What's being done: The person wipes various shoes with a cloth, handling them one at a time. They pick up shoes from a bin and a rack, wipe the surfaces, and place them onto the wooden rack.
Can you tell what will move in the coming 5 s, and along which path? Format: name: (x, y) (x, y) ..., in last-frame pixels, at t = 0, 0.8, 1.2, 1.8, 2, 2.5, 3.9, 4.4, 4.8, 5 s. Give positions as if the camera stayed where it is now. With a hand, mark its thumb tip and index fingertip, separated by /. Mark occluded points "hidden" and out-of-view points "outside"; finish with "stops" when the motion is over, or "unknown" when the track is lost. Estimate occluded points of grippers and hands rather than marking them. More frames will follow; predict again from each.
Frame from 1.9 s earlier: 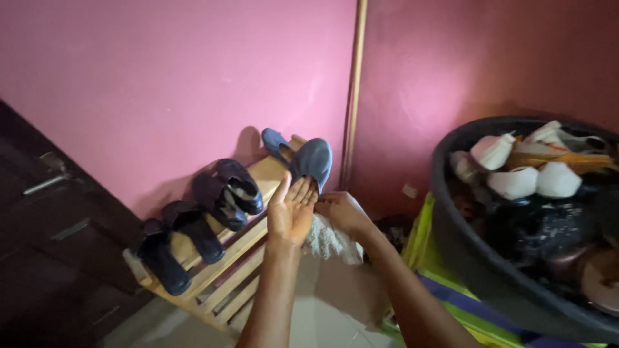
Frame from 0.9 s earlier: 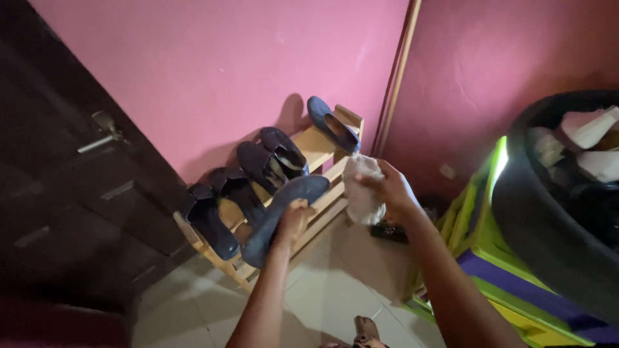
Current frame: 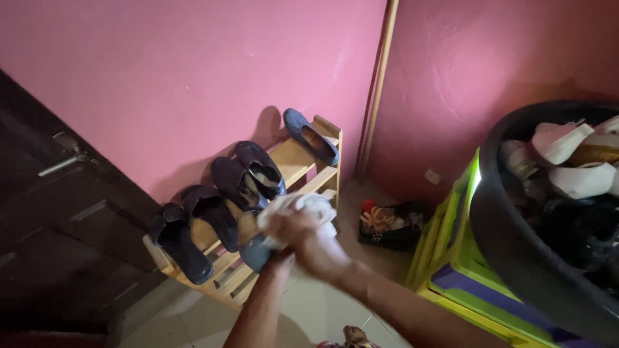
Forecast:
blue flat shoe: (271, 235) (275, 231) (277, 233) (285, 222) (278, 233) (293, 207) (278, 216) (276, 226) (270, 234) (268, 234)
white cloth: (298, 213) (314, 188) (319, 187) (341, 170) (316, 185) (304, 166) (327, 179) (300, 191) (292, 211) (299, 211)
left hand: (310, 226)/(311, 201) (300, 201)/(306, 203) (276, 204)/(312, 204) (260, 209)/(297, 211) (258, 203)/(303, 194) (243, 206)/(293, 185) (320, 216)/(320, 201) (312, 225)/(310, 207) (299, 217)/(282, 208) (289, 219)/(271, 213)
right hand: (296, 228)/(278, 224) (328, 202)/(323, 184) (323, 208)/(311, 188) (345, 186)/(344, 166) (315, 201)/(308, 182) (317, 185)/(305, 161) (342, 196)/(326, 179) (316, 210)/(296, 194) (302, 230)/(285, 216) (314, 234)/(290, 224)

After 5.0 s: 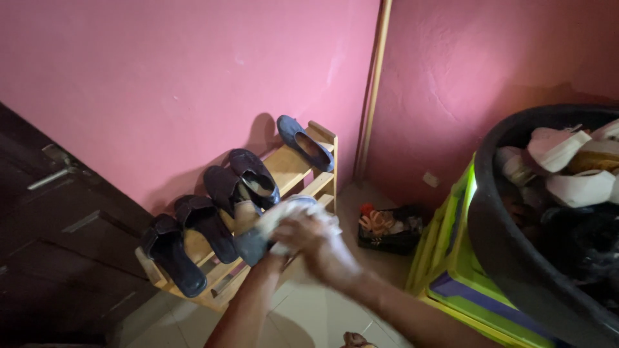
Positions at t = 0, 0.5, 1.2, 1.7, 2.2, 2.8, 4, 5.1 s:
blue flat shoe: (263, 238) (267, 237) (298, 210) (302, 222) (308, 240) (305, 219) (289, 191) (304, 211)
white cloth: (290, 217) (308, 203) (337, 222) (344, 211) (311, 199) (311, 167) (309, 228) (321, 200)
left hand: (285, 223)/(267, 217) (303, 219)/(315, 209) (304, 219)/(294, 217) (304, 232)/(290, 204) (304, 224)/(300, 218) (301, 218)/(305, 210) (288, 202)/(291, 191) (295, 202)/(295, 186)
right hand: (305, 241)/(280, 230) (310, 225)/(290, 209) (327, 192)/(323, 183) (322, 187)/(320, 176) (310, 223)/(295, 203) (329, 179)/(318, 162) (327, 248)/(304, 243) (310, 216)/(304, 204)

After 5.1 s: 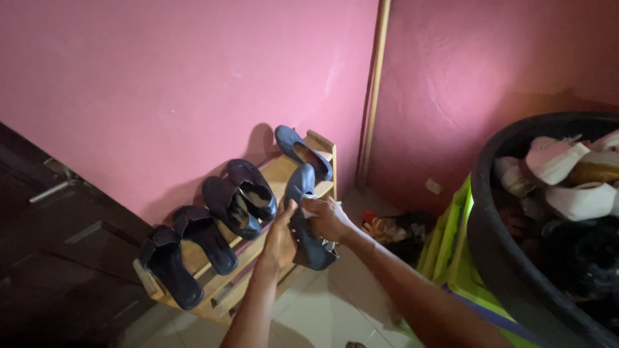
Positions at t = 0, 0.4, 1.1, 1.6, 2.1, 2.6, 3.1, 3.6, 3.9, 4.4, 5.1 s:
blue flat shoe: (304, 217) (308, 213) (284, 202) (264, 201) (253, 210) (265, 215) (268, 216) (257, 210) (255, 204) (254, 204) (284, 210)
white cloth: (321, 206) (342, 232) (290, 195) (366, 236) (289, 208) (325, 206) (321, 192) (305, 219) (333, 219) (284, 218) (292, 232)
left hand: (295, 208)/(295, 191) (293, 198)/(286, 185) (281, 197)/(275, 188) (254, 191)/(249, 187) (258, 200)/(249, 199) (259, 210)/(249, 203) (254, 210)/(262, 203) (237, 206)/(256, 192) (247, 196)/(255, 191) (271, 212)/(285, 202) (300, 217)/(305, 215)
right hand: (310, 222)/(304, 209) (325, 256)/(312, 256) (299, 207)/(293, 184) (348, 230)/(332, 220) (292, 224)/(294, 203) (322, 214)/(325, 199) (326, 188)/(318, 185) (316, 252)/(298, 232) (345, 229)/(340, 213) (290, 244)/(282, 222) (304, 248)/(292, 234)

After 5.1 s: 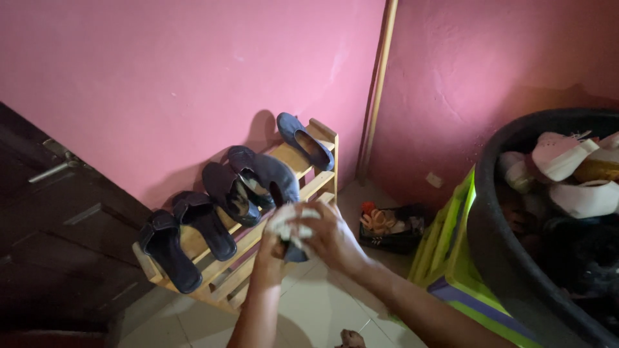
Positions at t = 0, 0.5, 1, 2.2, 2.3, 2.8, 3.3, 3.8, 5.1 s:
blue flat shoe: (280, 201) (293, 225) (292, 224) (302, 237) (303, 233) (301, 236) (299, 223) (305, 221) (295, 219)
white cloth: (288, 222) (328, 172) (344, 194) (306, 180) (319, 178) (292, 200) (338, 198) (310, 215) (302, 224)
left hand: (296, 208)/(302, 207) (293, 222)/(293, 207) (292, 225)/(286, 208) (296, 227)/(285, 206) (294, 229)/(286, 208) (294, 222)/(286, 208) (292, 222)/(292, 207) (305, 217)/(303, 200) (286, 212)/(290, 198)
right hand: (299, 239)/(288, 224) (333, 158)/(329, 149) (342, 187)/(347, 180) (306, 196)/(304, 186) (321, 184)/(324, 177) (293, 212)/(285, 204) (339, 177)/(345, 178) (310, 230)/(306, 211) (306, 257)/(290, 241)

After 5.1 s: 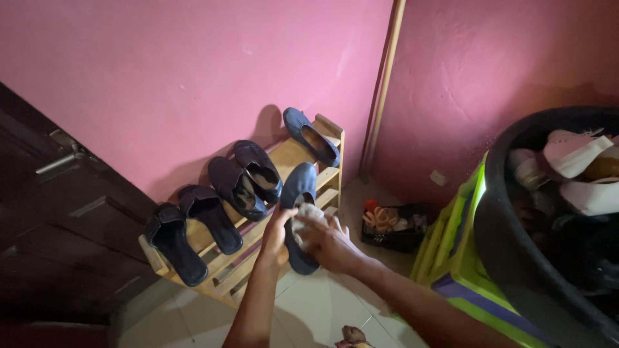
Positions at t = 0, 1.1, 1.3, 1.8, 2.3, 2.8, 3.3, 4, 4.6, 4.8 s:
blue flat shoe: (301, 217) (304, 220) (314, 241) (315, 223) (292, 200) (311, 226) (311, 203) (310, 198) (299, 209) (302, 218)
white cloth: (309, 222) (351, 180) (316, 186) (331, 191) (345, 229) (309, 167) (311, 222) (350, 239) (333, 207) (350, 213)
left hand: (293, 210)/(297, 195) (309, 219)/(293, 197) (302, 201)/(308, 192) (315, 224)/(306, 195) (290, 202)/(283, 184) (311, 211)/(303, 186) (288, 185)/(301, 183) (290, 178)/(295, 181) (283, 181)/(288, 183) (285, 194)/(292, 193)
right hand: (311, 256)/(295, 238) (345, 198)/(339, 182) (301, 207)/(302, 190) (339, 165)/(335, 166) (331, 196)/(326, 200) (312, 192)/(295, 170) (316, 210)/(315, 208) (319, 245)/(317, 236) (323, 216)/(309, 205) (311, 219)/(305, 205)

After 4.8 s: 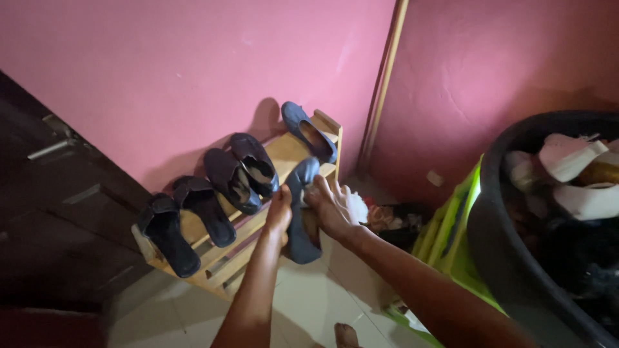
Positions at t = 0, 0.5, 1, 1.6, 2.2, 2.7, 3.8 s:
blue flat shoe: (303, 211) (301, 220) (309, 235) (294, 224) (286, 226) (291, 204) (292, 168)
white cloth: (352, 206) (338, 230) (290, 187) (320, 185) (269, 135) (285, 142) (285, 142)
left hand: (287, 186)/(293, 185) (289, 196)/(288, 193) (303, 205)/(297, 189) (295, 225)/(285, 212) (285, 227)/(272, 217) (285, 204)/(276, 200) (298, 178)/(299, 175)
right hand: (312, 211)/(307, 198) (322, 218)/(317, 207) (301, 205)/(294, 194) (318, 164)/(320, 159) (277, 143)/(275, 131) (305, 146)/(302, 145) (337, 156)/(330, 161)

